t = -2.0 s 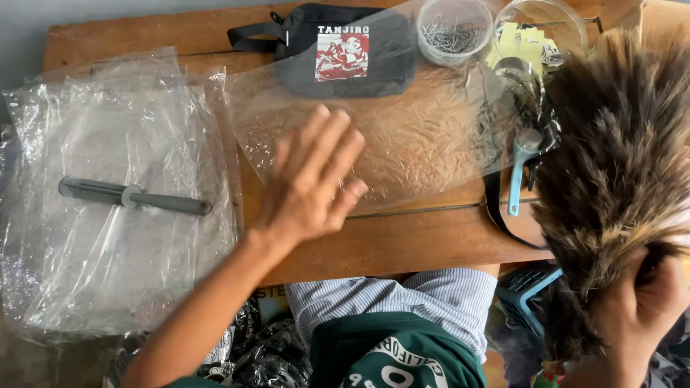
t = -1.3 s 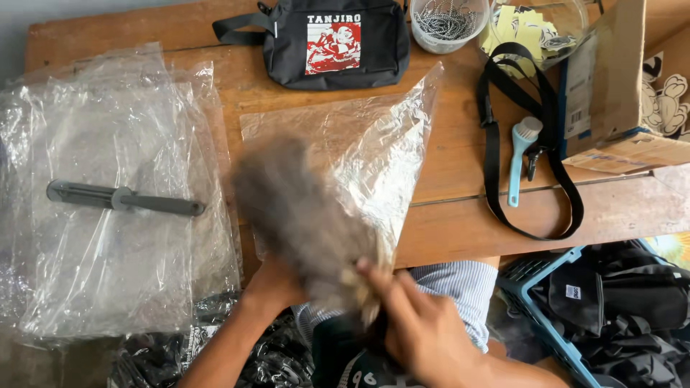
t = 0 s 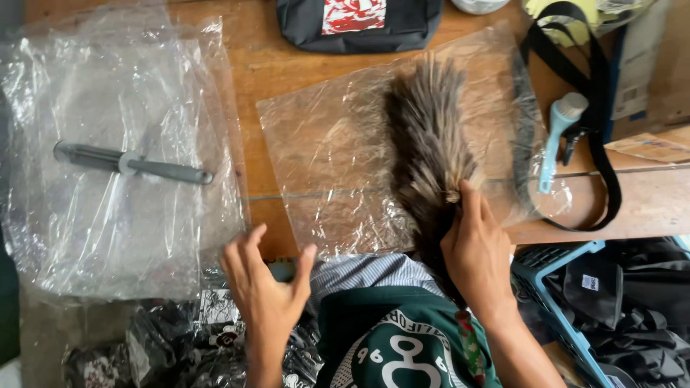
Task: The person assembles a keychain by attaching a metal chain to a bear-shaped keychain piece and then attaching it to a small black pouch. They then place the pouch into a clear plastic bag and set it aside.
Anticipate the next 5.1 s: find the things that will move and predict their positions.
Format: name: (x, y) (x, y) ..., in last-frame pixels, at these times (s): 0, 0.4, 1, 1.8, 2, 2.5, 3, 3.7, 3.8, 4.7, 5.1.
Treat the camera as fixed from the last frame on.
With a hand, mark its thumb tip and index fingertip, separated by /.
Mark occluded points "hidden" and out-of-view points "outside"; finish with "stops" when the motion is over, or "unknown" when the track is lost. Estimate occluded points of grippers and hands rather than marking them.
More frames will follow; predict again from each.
clear plastic bag: (394, 151) (394, 151) (401, 138) (386, 148) (389, 148) (388, 159) stops
brown feather duster: (437, 167) (429, 166) (350, 172) (434, 144) (377, 167) (529, 146) outside outside outside outside outside
black Tanjiro pouch: (358, 18) (358, 18) (358, 18) (358, 18) (358, 18) (358, 18) (358, 18) (358, 8) (353, 11) (390, 113) (396, 137)
left hand: (314, 247)/(268, 224) (320, 261)/(318, 257) (346, 225)/(332, 194) (337, 234)/(324, 188) (333, 236)/(321, 191) (349, 252)/(317, 192) outside outside outside (355, 55)/(376, 46) (414, 145)/(409, 98)
right hand: (460, 219)/(462, 184) (459, 216)/(461, 181) (369, 219)/(364, 186) (467, 211)/(455, 171) (418, 211)/(404, 175) (540, 249)/(566, 188) outside outside outside outside (556, 67)/(571, 56)

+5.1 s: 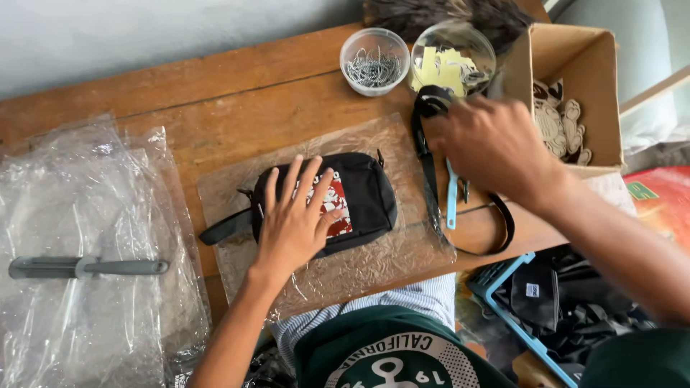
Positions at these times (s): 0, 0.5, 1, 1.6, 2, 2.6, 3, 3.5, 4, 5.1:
short metal ball chain: hidden hidden hidden hidden hidden hidden hidden (377, 35) (391, 122) hidden
left hand: (340, 209)/(329, 172) (348, 231)/(343, 194) (347, 228)/(339, 202) (372, 222)/(357, 189) (405, 194)/(390, 163) (399, 188)/(391, 156) (379, 150)/(365, 129) (379, 42)/(373, 31) (388, 124)/(393, 129) (415, 151)/(427, 143)
right hand: (429, 137)/(439, 126) (437, 190)/(437, 179) (459, 202)/(462, 171) (453, 201)/(463, 180) (496, 154)/(501, 138) (366, 71)/(366, 64) (368, 48)/(368, 45) (378, 40)/(375, 36) (578, 72)/(571, 67) (461, 114)/(453, 106)

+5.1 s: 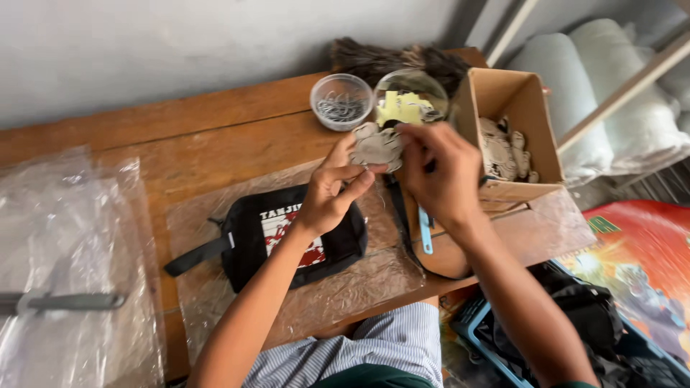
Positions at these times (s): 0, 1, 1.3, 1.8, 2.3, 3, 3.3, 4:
bear-shaped keychain tag: (376, 147) (324, 153) (327, 155) (331, 158) (331, 168) stops
short metal ball chain: hidden (329, 151) (332, 152) (336, 152) (339, 163) (343, 165) (346, 169) (342, 177)
left hand: (371, 172)/(382, 165) (325, 160)/(323, 145) (330, 164)/(326, 146) (333, 165)/(329, 144) (332, 168)/(322, 141) (321, 169)/(334, 155) (321, 170)/(339, 162) (324, 170)/(337, 171)
right hand: (409, 138)/(400, 130) (334, 151)/(335, 149) (336, 152)/(337, 149) (337, 157)/(345, 144) (338, 164)/(335, 152) (346, 172)/(342, 164) (353, 173)/(347, 170) (348, 185)/(356, 166)

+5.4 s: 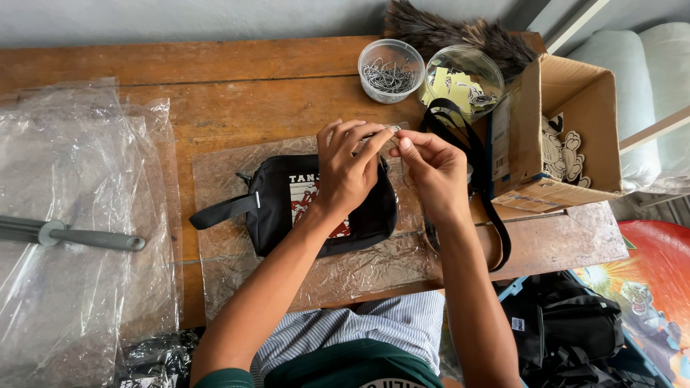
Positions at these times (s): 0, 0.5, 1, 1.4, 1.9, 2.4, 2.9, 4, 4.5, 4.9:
black Tanjiro pouch: (321, 205) (321, 205) (321, 205) (321, 205) (321, 205) (321, 205) (321, 205) (323, 197) (328, 178) (345, 186)
bear-shaped keychain tag: (375, 135) (373, 132) (367, 127) (362, 125) (361, 124) (368, 123) (377, 139) (424, 221) (413, 222) (419, 218)
short metal ball chain: (394, 139) (391, 143) (387, 142) (386, 142) (388, 144) (409, 133) (396, 135) hidden hidden hidden
left hand: (374, 139)/(394, 130) (370, 137)/(383, 133) (363, 132)/(375, 128) (360, 133)/(373, 126) (363, 132)/(376, 127) (367, 141)/(394, 127) (385, 150)/(395, 133) (370, 172)/(365, 149) (368, 136)/(386, 147) (372, 156)/(362, 132)
right hand: (399, 142)/(396, 131) (399, 149)/(398, 139) (396, 152)/(396, 144) (397, 157)/(396, 150) (404, 161)/(402, 157) (429, 140)/(431, 130) (398, 142)/(400, 123) (404, 172)/(399, 167) (404, 181)/(402, 183) (419, 166)/(413, 171)

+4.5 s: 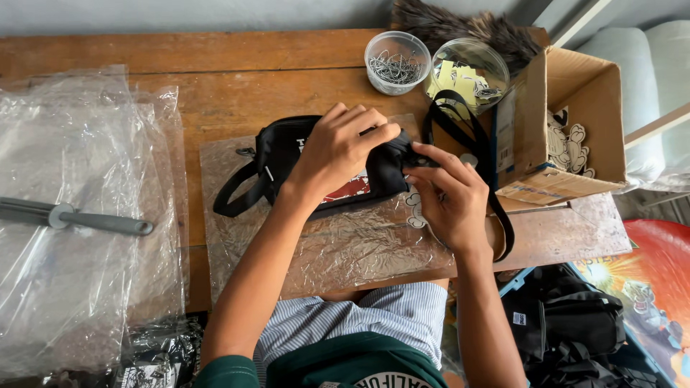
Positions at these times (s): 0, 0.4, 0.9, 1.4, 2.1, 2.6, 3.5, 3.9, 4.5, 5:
black Tanjiro pouch: (334, 165) (350, 174) (315, 153) (330, 179) (331, 182) (329, 181) (339, 183) (340, 179) (344, 178) (345, 176)
bear-shaped keychain tag: (417, 210) (423, 207) (414, 186) (358, 227) (303, 216) (287, 245) (279, 252) (289, 255) (301, 256) (306, 256)
short metal ball chain: hidden hidden hidden hidden hidden hidden (276, 229) (281, 226) (289, 226) (293, 228)
left hand: (373, 125)/(392, 136) (378, 146)/(368, 121) (248, 140)/(221, 130) (281, 210)/(276, 193) (254, 212)/(260, 215) (249, 227)/(246, 216) (265, 230)/(262, 223) (271, 219)/(270, 215) (282, 221)/(278, 209) (279, 217)/(284, 203)
right hand: (409, 169)/(407, 171) (425, 155)/(419, 160) (439, 146)/(432, 151) (311, 200)/(310, 207) (321, 183)/(309, 183) (290, 214)/(297, 220) (282, 224)/(286, 222) (288, 221)/(292, 219) (292, 217)/(289, 218) (291, 214)/(293, 217)

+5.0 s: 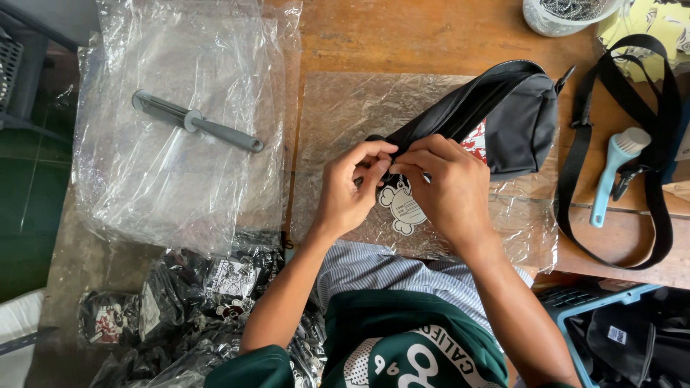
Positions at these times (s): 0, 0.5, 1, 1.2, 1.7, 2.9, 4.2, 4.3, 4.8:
black Tanjiro pouch: (474, 127) (473, 129) (476, 130) (471, 129) (463, 138) (452, 145) (461, 146) (458, 145) (453, 144)
bear-shaped keychain tag: (405, 207) (411, 200) (418, 192) (432, 186) (413, 164) (406, 87) (389, 94) (382, 94) (362, 82)
short metal ball chain: (398, 175) (395, 165) (405, 138) (408, 136) (405, 120) (388, 122) hidden hidden hidden
left hand: (387, 160)/(395, 146) (379, 163)/(393, 161) (396, 166)/(405, 166) (396, 163)/(399, 168) (392, 140)/(396, 142) (388, 126)/(396, 126) (392, 127)/(387, 116) (392, 119)/(384, 114) (373, 103)/(351, 121)
right hand: (399, 159)/(401, 163) (397, 164)/(393, 156) (411, 147)/(403, 144) (416, 148)/(407, 147) (405, 137)/(398, 128) (392, 126)/(415, 99) (389, 132)/(388, 104) (387, 130)/(386, 100) (534, 100)/(547, 86)

